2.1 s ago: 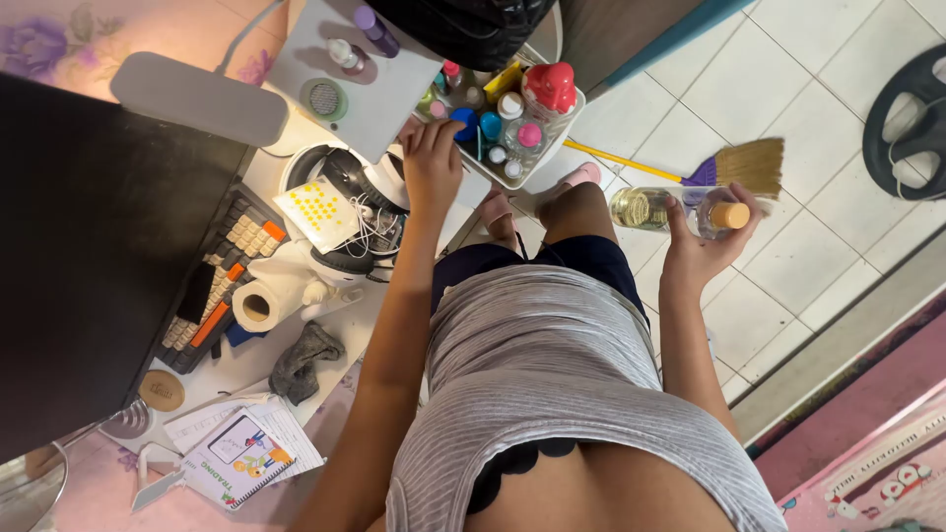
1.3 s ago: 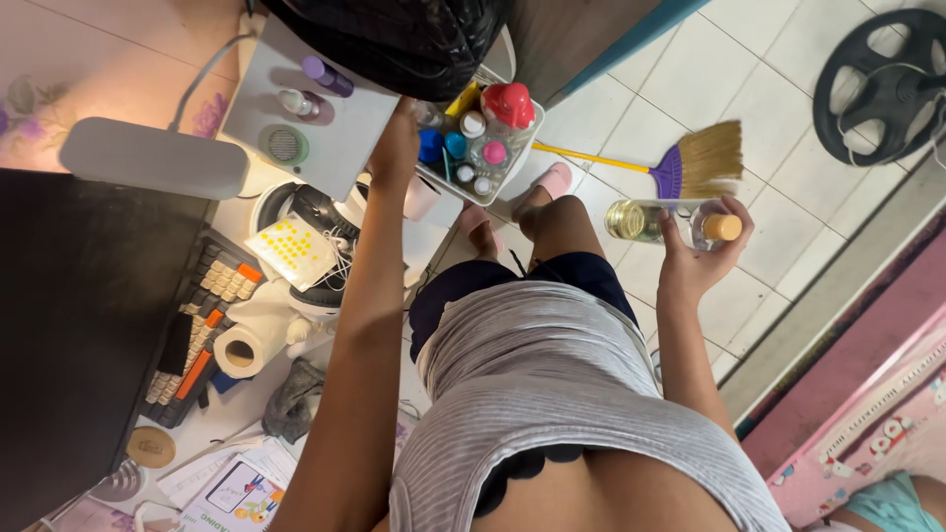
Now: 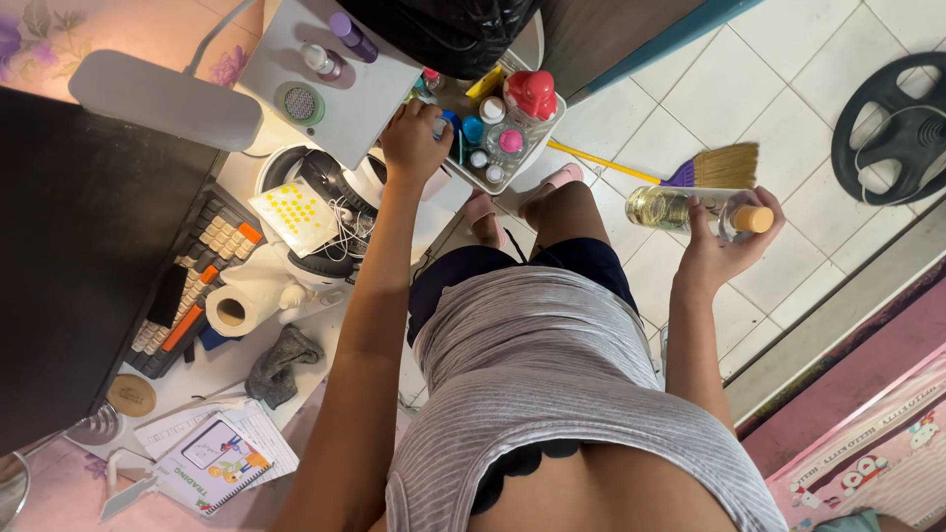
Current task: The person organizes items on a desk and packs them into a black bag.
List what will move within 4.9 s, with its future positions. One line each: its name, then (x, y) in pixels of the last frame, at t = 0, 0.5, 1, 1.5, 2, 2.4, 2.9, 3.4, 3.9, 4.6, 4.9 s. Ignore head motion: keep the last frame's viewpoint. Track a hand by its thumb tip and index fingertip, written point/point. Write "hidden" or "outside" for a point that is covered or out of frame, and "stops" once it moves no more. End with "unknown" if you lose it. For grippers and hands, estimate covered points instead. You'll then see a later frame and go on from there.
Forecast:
clear bottle with orange cap: (698, 211) (684, 224) (648, 209) (654, 222) (682, 233) (620, 202) (487, 150) (487, 136) (611, 173) (665, 188) (673, 198)
small clear bottle with white cap: (439, 129) (437, 128) (431, 131) (431, 131) (431, 131) (428, 130) (398, 146) (385, 145) (392, 141) (439, 117) (437, 122)
left hand: (448, 126)/(439, 114) (442, 137)/(435, 113) (418, 145)/(413, 124) (412, 129)/(404, 96) (407, 113)/(417, 74) (431, 144)/(433, 123) (406, 155)/(390, 143) (390, 157)/(372, 144) (371, 146)/(363, 144) (448, 122)/(435, 111) (443, 131)/(433, 114)
right hand: (692, 199)/(755, 191) (680, 208)/(739, 204) (641, 196)/(700, 183) (651, 209)/(715, 202) (677, 223)/(742, 217) (610, 197)/(672, 172) (472, 151)/(507, 106) (482, 156)/(513, 97) (617, 166)/(658, 128) (664, 184)/(726, 156) (670, 192)/(733, 170)

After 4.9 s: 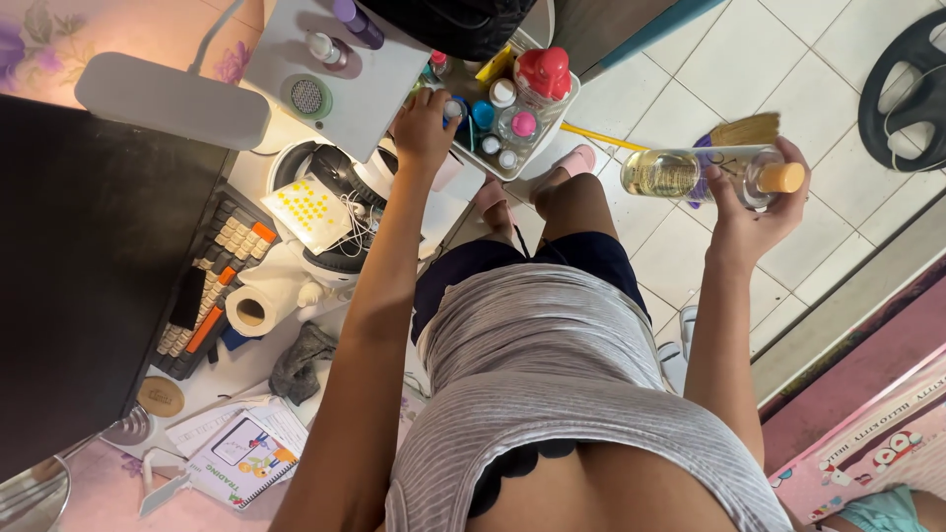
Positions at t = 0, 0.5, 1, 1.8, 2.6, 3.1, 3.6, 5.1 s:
clear bottle with orange cap: (709, 176) (708, 174) (720, 181) (752, 195) (740, 191) (739, 193) (754, 196) (738, 186)
left hand: (459, 118)/(449, 101) (459, 125)/(451, 91) (466, 129)/(450, 91) (409, 94)/(397, 93) (432, 94)/(421, 83) (437, 101)/(434, 91) (434, 99)/(431, 86) (437, 110)/(425, 75)
right hand: (707, 169)/(776, 142) (705, 170)/(774, 141) (718, 174)/(789, 154) (745, 193)/(823, 179) (733, 188)/(799, 177) (739, 184)/(805, 176) (751, 187)/(818, 181) (733, 182)/(800, 167)

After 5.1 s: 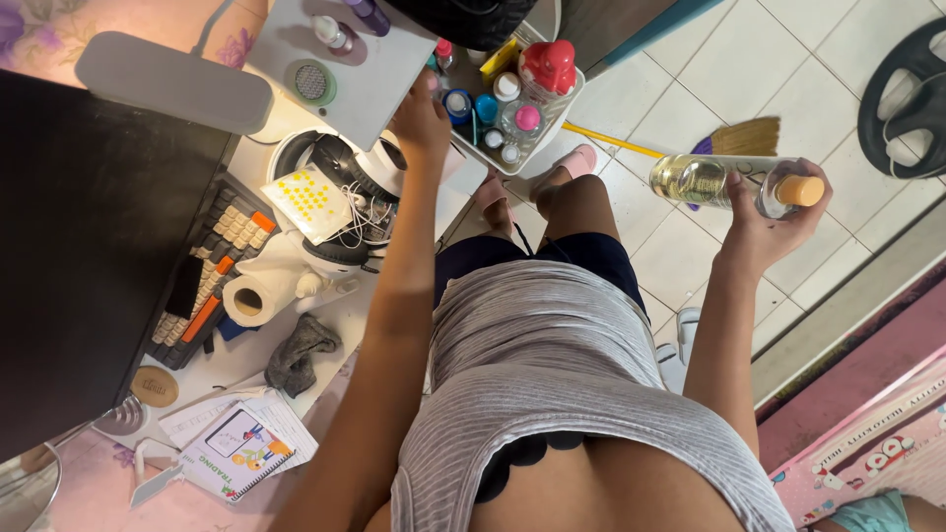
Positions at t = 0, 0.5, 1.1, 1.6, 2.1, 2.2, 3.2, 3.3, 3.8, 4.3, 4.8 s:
clear bottle with orange cap: (735, 183) (729, 183) (737, 186) (740, 188) (755, 191) (755, 190) (690, 168) (694, 168) (704, 171) (697, 164) (721, 186)
small clear bottle with white cap: (457, 103) (456, 106) (435, 104) hidden hidden hidden hidden hidden (440, 130) (454, 97) hidden
bottle with teal cap: (486, 108) (486, 108) (486, 108) (490, 103) (479, 92) (472, 94) (446, 101) (444, 97) stops
left hand: (436, 102)/(424, 66) (466, 114)/(446, 78) (401, 88)/(402, 81) (481, 116)/(477, 100) (485, 112)/(463, 93) (475, 110)/(450, 91) (462, 113)/(431, 82) (464, 108)/(431, 78) (421, 95)/(428, 90) (471, 99)/(458, 82) (481, 125)/(486, 124)
right hand: (730, 179)/(797, 165) (726, 176)/(792, 163) (733, 177)/(797, 165) (735, 180)/(800, 168) (750, 185)/(819, 177) (749, 184)/(820, 172) (679, 176)/(749, 147) (683, 175)/(755, 148) (696, 175)/(765, 154) (687, 169)/(756, 144) (712, 187)/(788, 167)

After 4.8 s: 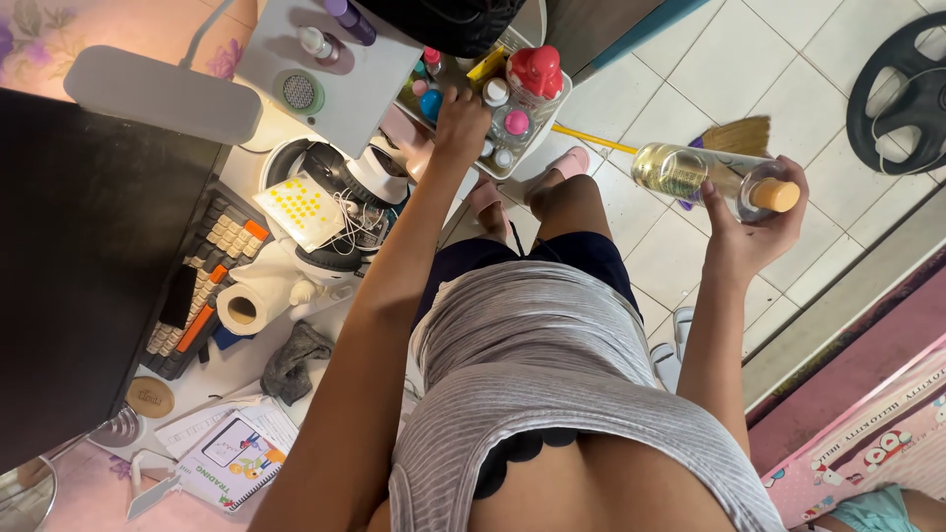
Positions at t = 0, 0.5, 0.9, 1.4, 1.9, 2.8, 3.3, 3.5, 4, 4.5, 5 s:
clear bottle with orange cap: (712, 180) (671, 165) (566, 148) (588, 90) (728, 143) (783, 164) (762, 155) (757, 152) (764, 165) (602, 153) (466, 123)
turquoise tube: hidden hidden hidden hidden hidden hidden hidden hidden (460, 84) (415, 134) (392, 191)
left hand: (473, 126)/(479, 124) (462, 134)/(472, 109) (414, 138)/(411, 104) (447, 126)/(448, 106) (475, 105)/(474, 112) (460, 55)/(449, 51) (460, 125)/(463, 118) (470, 123)/(471, 124) (444, 83)/(449, 43) (398, 147)/(371, 126) (377, 209)/(360, 195)
right hand: (704, 181)/(778, 160) (657, 180)/(722, 145) (561, 160)/(603, 101) (598, 126)/(654, 58) (727, 172)/(820, 124) (780, 198)/(870, 170) (761, 185)/(851, 160) (756, 181)/(845, 154) (763, 192)/(855, 168) (606, 193)/(663, 125) (469, 151)/(471, 84)

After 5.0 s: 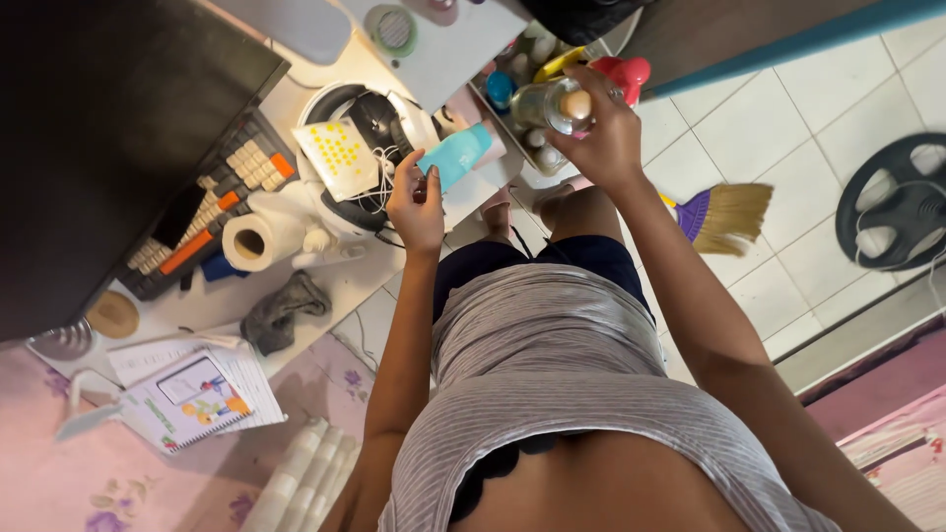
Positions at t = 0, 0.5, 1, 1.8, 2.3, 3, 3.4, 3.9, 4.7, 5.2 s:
clear bottle with orange cap: (551, 105) (540, 95) (539, 92) (535, 103) (539, 88) stops
turquoise tube: (454, 155) (448, 159) (451, 157) (451, 152) (471, 134) (537, 154) (511, 131) (517, 133) (510, 117) (510, 117)
left hand: (434, 169)/(421, 151) (428, 171)/(420, 157) (432, 169)/(423, 154) (432, 165)/(422, 148) (451, 146)/(441, 127) (494, 170)/(482, 129) (485, 174)/(486, 146) (524, 149)/(521, 112) (520, 134)/(504, 108) (515, 132)/(506, 112)
right hand: (546, 134)/(572, 67) (528, 124)/(540, 57) (525, 121)/(542, 55) (523, 133)/(544, 71) (592, 170)/(608, 129) (551, 167)/(564, 141) (506, 141)/(515, 118) (546, 176)/(539, 148) (628, 189)/(626, 180) (637, 188)/(634, 182)

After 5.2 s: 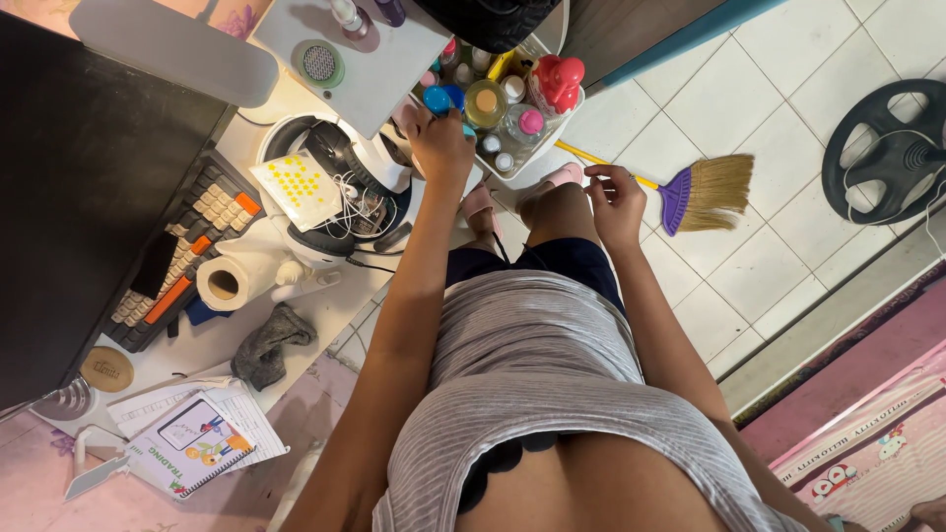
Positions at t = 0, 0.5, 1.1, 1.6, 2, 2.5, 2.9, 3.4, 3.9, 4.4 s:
white toiletry cart: (506, 109) (506, 109) (506, 85) (511, 71) (510, 70) (508, 78) stops
slim purple bottle: (390, 9) (390, 9) (390, 9) (390, 9) (390, 9) (390, 9) (390, 9) outside (604, 144) outside
small pink spray bottle with white top: (349, 16) (349, 16) (349, 16) (349, 16) (349, 16) (349, 16) (363, 6) (368, 2) (547, 131) outside
left hand: (469, 138)/(457, 120) (435, 178)/(439, 163) (400, 202)/(400, 186) (394, 207)/(396, 190) (390, 204)/(393, 190) (376, 123)/(339, 97) (415, 38)/outside (410, 12)/outside (611, 167)/(602, 126) outside
right hand: (594, 178)/(590, 172) (580, 163)/(588, 143) (524, 138)/(520, 140) (537, 117)/(531, 121) (535, 115)/(533, 120) (529, 125)/(526, 130) (555, 186)/(544, 173) (540, 162)/(529, 146) (682, 121)/(654, 100) outside

